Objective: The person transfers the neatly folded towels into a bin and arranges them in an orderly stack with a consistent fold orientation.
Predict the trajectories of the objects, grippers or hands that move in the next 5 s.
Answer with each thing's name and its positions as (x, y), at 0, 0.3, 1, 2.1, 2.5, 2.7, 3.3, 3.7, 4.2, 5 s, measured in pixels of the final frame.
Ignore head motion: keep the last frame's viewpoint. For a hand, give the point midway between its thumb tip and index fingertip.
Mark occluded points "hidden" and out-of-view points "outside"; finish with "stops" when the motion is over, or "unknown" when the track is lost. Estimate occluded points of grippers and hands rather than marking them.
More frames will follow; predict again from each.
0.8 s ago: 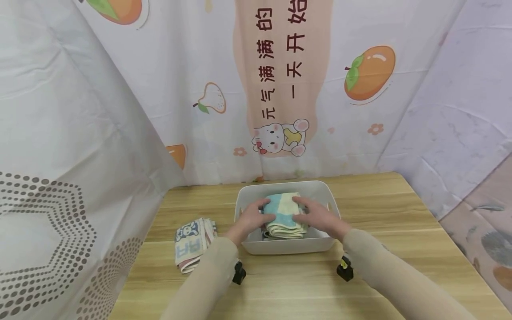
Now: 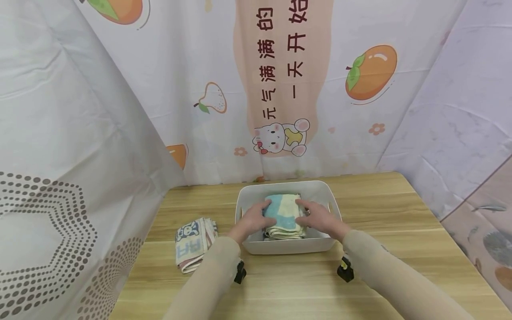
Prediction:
left hand: (272, 211) (272, 213) (265, 211) (235, 210) (223, 212) (216, 214) (202, 218) (192, 223) (181, 230) (172, 246)
right hand: (295, 211) (295, 213) (302, 209) (322, 198) (330, 196) (333, 196) (335, 201) (333, 207) stops

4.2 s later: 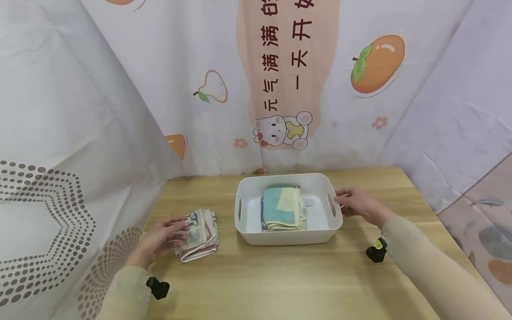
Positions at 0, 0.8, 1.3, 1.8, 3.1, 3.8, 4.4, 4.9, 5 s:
left hand: (180, 222) (171, 237) (171, 241) (176, 237) (181, 233) (183, 231) (183, 225) (184, 217) (184, 216)

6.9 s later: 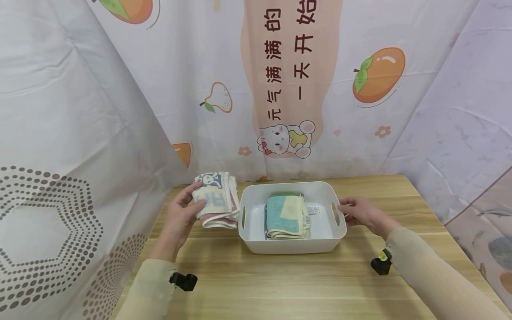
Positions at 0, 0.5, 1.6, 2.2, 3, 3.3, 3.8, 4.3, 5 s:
white cartoon-print folded towel: (216, 199) (225, 197) (247, 197) (262, 205) (271, 208) (275, 209) (277, 210) (280, 211) (283, 211)
left hand: (199, 192) (210, 189) (233, 189) (251, 198) (263, 203) (266, 205) (270, 210) (269, 215) (271, 219)
right hand: (337, 209) (337, 209) (339, 190) (313, 195) (300, 197) (297, 196) (294, 197) (293, 201) (293, 206)

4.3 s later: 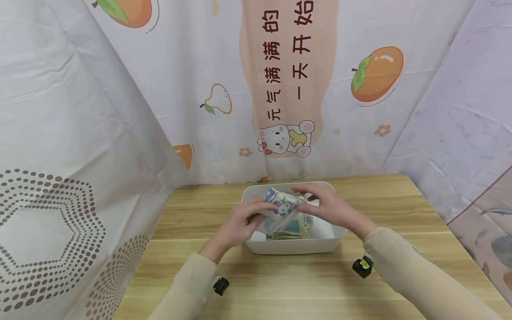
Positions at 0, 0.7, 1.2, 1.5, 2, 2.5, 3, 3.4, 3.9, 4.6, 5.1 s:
left hand: (269, 215) (271, 218) (267, 211) (267, 209) (270, 209) (265, 203) (259, 197) (260, 197) (266, 199) (275, 202) (276, 205)
right hand: (293, 200) (292, 205) (293, 198) (294, 195) (296, 191) (297, 189) (296, 192) (291, 201) (292, 200) (298, 199) (299, 203)

